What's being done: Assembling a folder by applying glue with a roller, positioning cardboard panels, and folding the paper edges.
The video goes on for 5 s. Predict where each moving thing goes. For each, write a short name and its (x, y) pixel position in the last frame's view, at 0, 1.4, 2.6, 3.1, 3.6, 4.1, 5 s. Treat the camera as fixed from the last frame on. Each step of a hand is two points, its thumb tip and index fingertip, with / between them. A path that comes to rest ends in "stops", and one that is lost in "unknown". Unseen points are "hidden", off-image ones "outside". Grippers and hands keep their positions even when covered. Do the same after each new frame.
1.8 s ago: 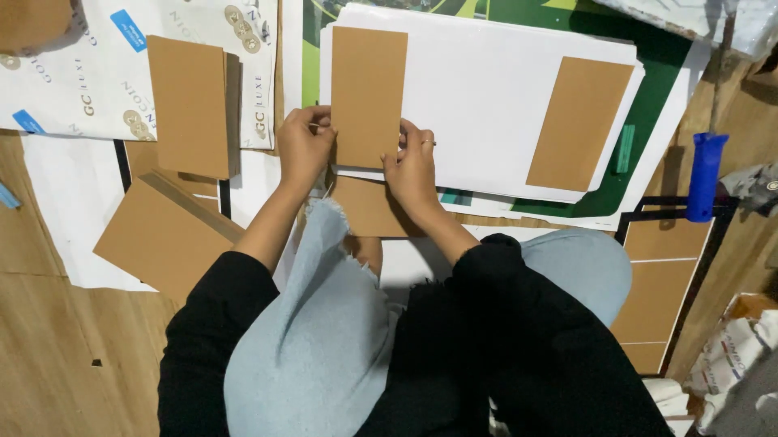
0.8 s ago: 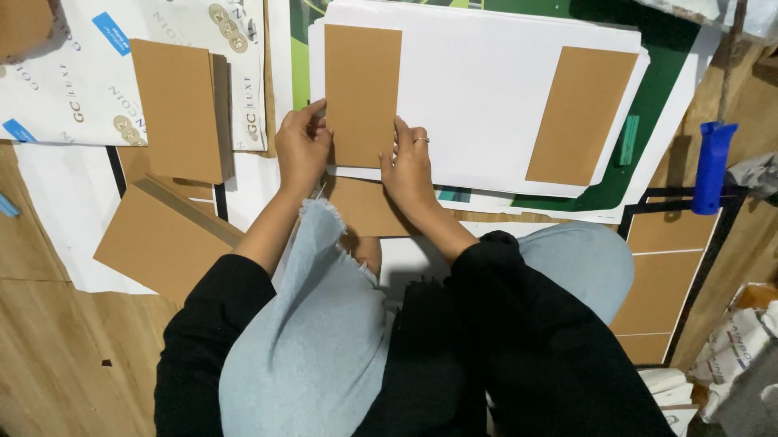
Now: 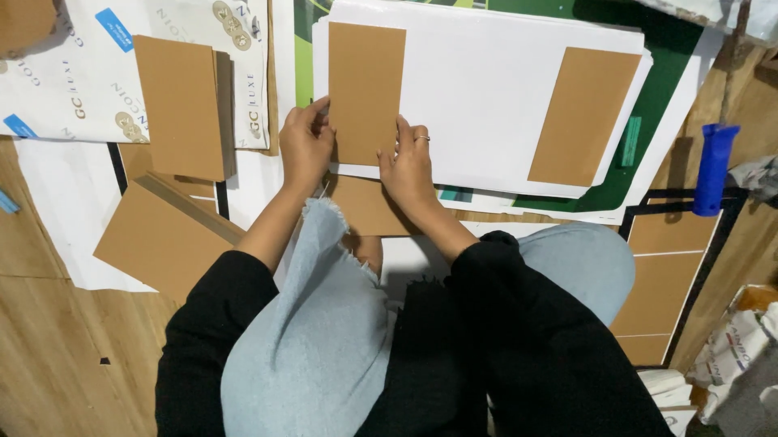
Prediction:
left hand: (326, 130)/(324, 102) (388, 175)/(389, 136) (383, 172)/(388, 146) (382, 169)/(386, 144) (381, 169)/(384, 145) (339, 159)/(343, 135) (205, 240)/(139, 267)
right hand: (385, 153)/(400, 120) (553, 151)/(575, 136) (540, 168)/(571, 145) (536, 167)/(570, 144) (537, 171)/(569, 147) (534, 172)/(568, 147) (473, 223)/(474, 253)

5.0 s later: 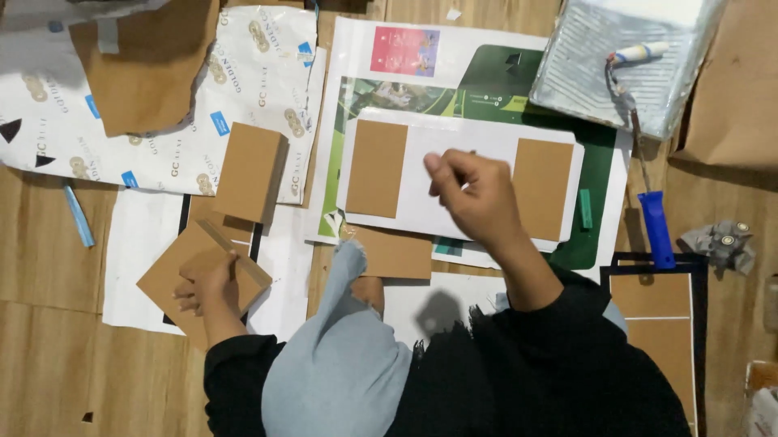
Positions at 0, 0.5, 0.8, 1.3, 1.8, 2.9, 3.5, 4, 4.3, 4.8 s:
wide brown cardboard panel: (197, 282) (193, 277) (189, 164) (506, 158) (469, 170) (458, 169) stops
left hand: (239, 249)/(178, 271) (201, 257)/(190, 262) (171, 200)/(154, 177) (421, 222)/(426, 215) (385, 203)/(396, 180) (384, 198)/(398, 176) stops
right hand: (430, 160)/(436, 194) (441, 251)/(440, 246) (421, 236)/(416, 232) (516, 203)/(553, 193) (495, 204)/(522, 168) (487, 197)/(507, 170) (487, 197)/(506, 168) (487, 198)/(515, 173) (485, 202)/(510, 179) (487, 202)/(510, 179)

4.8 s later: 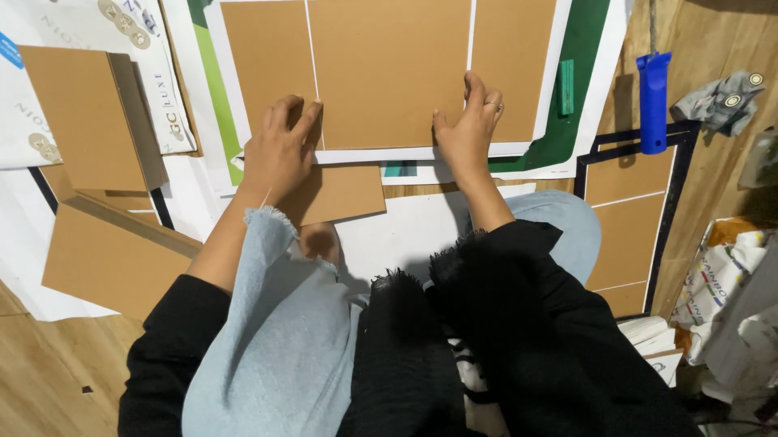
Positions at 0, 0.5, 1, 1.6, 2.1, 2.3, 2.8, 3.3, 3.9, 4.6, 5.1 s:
left hand: (303, 142)/(317, 104) (306, 144)/(320, 103) (317, 136)/(324, 103) (333, 150)/(322, 101) (332, 148)/(321, 100) (332, 148)/(320, 100) (328, 149)/(316, 101) (325, 153)/(315, 106) (328, 152)/(318, 112) (331, 150)/(320, 107) (317, 143)/(314, 104)
right hand: (440, 112)/(468, 76) (437, 111)/(472, 68) (437, 109)/(471, 75) (435, 109)/(467, 79) (434, 107)/(468, 77) (434, 107)/(468, 77) (433, 107)/(465, 77) (438, 109)/(469, 82) (437, 110)/(466, 82) (437, 110)/(468, 81) (500, 85)/(501, 83)

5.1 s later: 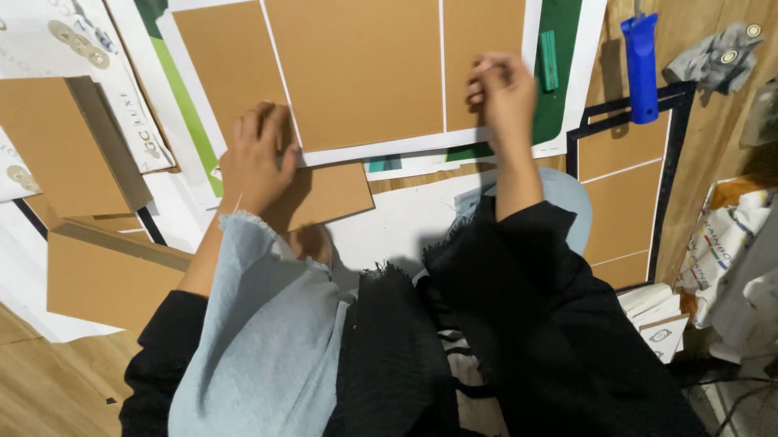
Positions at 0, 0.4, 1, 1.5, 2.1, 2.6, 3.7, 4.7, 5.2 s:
white and black cover paper: (371, 149) (371, 149) (371, 149) (371, 149) (371, 149) (371, 149) outside outside outside
left hand: (294, 149)/(286, 109) (249, 152)/(251, 122) (297, 175)/(289, 158) (303, 167)/(306, 155) (298, 164)/(303, 157) (307, 164)/(302, 158) (285, 18)/outside (296, 35)/outside (361, 42)/outside
right hand: (478, 68)/(478, 66) (483, 83)/(488, 73) (377, 166)/(379, 124) (379, 164)/(377, 121) (377, 159)/(379, 122) (385, 130)/(383, 120) (407, 15)/outside outside (396, 41)/outside

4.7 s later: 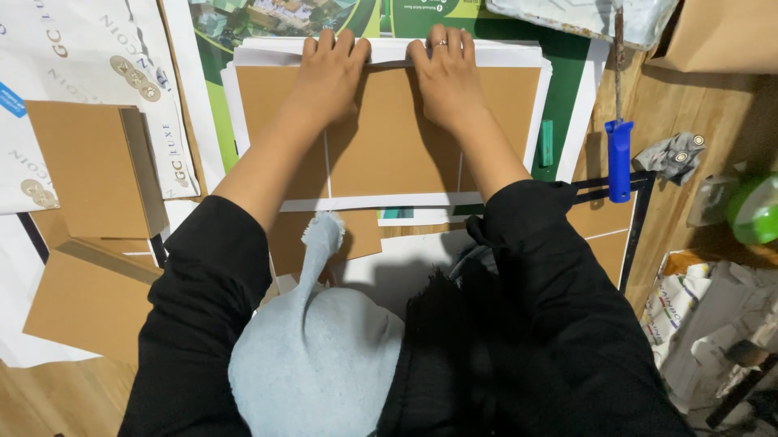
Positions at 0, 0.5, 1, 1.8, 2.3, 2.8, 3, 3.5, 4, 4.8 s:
white and black cover paper: (391, 55) (392, 57) (408, 60) (409, 76) (403, 77) (404, 79) (402, 76) (393, 78) stops
small green plastic scraper: (547, 142) (547, 142) hidden hidden (543, 60) (540, 77) (464, 59) (429, 65) (454, 62) (330, 84)
left hand: (344, 98)/(357, 52) (401, 112)/(398, 60) (396, 85)/(420, 59) (411, 150)/(425, 76) (413, 136)/(453, 72) (411, 137)/(447, 77) (412, 147)/(446, 78) (389, 148)/(416, 73) (351, 137)/(329, 70) (310, 164)/(263, 74)
right hand: (444, 84)/(422, 53) (430, 115)/(434, 57) (474, 101)/(491, 58) (548, 126)/(552, 95) (531, 86)/(561, 43) (523, 87)/(538, 66) (472, 84)/(471, 60) (443, 72)/(441, 68) (446, 70)/(452, 76) (333, 83)/(336, 89)

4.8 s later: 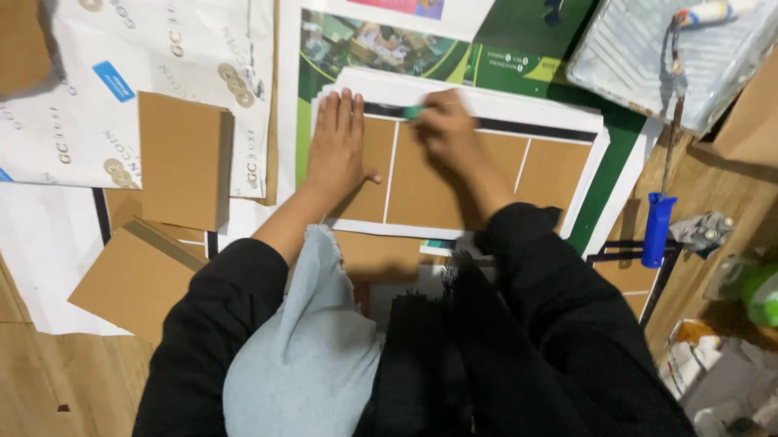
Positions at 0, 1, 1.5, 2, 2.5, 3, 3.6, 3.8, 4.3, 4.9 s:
narrow brown cardboard panel: (359, 168) (359, 168) (359, 168) (359, 168) (359, 168) (589, 227) (524, 203) (526, 207) (555, 211) (544, 198)
narrow brown cardboard panel: (547, 186) (547, 186) (547, 186) (547, 186) (547, 186) (463, 187) (330, 190) (331, 193) (337, 199) (352, 171)
wide brown cardboard panel: (455, 177) (455, 177) (455, 177) (455, 177) (455, 177) (563, 158) (427, 181) (427, 190) (442, 193) (450, 182)
white and black cover paper: (468, 124) (468, 124) (468, 124) (468, 124) (469, 123) (489, 242) (422, 248) (419, 252) (440, 224) (437, 236)
small green plastic scraper: (415, 113) (386, 100) (496, 111) (606, 185) (586, 208) (590, 210) (596, 214) stops
left hand: (378, 182)/(358, 95) (357, 167)/(330, 93) (358, 161)/(339, 100) (406, 147)/(412, 100) (449, 162)/(452, 115) (503, 204)/(480, 178) (392, 247)/(414, 222) (363, 238)/(385, 219) (346, 219)/(384, 203) (373, 222)/(404, 200)
right hand: (420, 113)/(423, 120) (392, 110)/(392, 112) (497, 123)/(499, 125) (603, 179)/(620, 184) (587, 207)/(599, 213) (574, 256)/(611, 227) (484, 239)/(468, 221) (493, 251)/(470, 225) (542, 243)/(500, 211) (509, 260)/(493, 215)

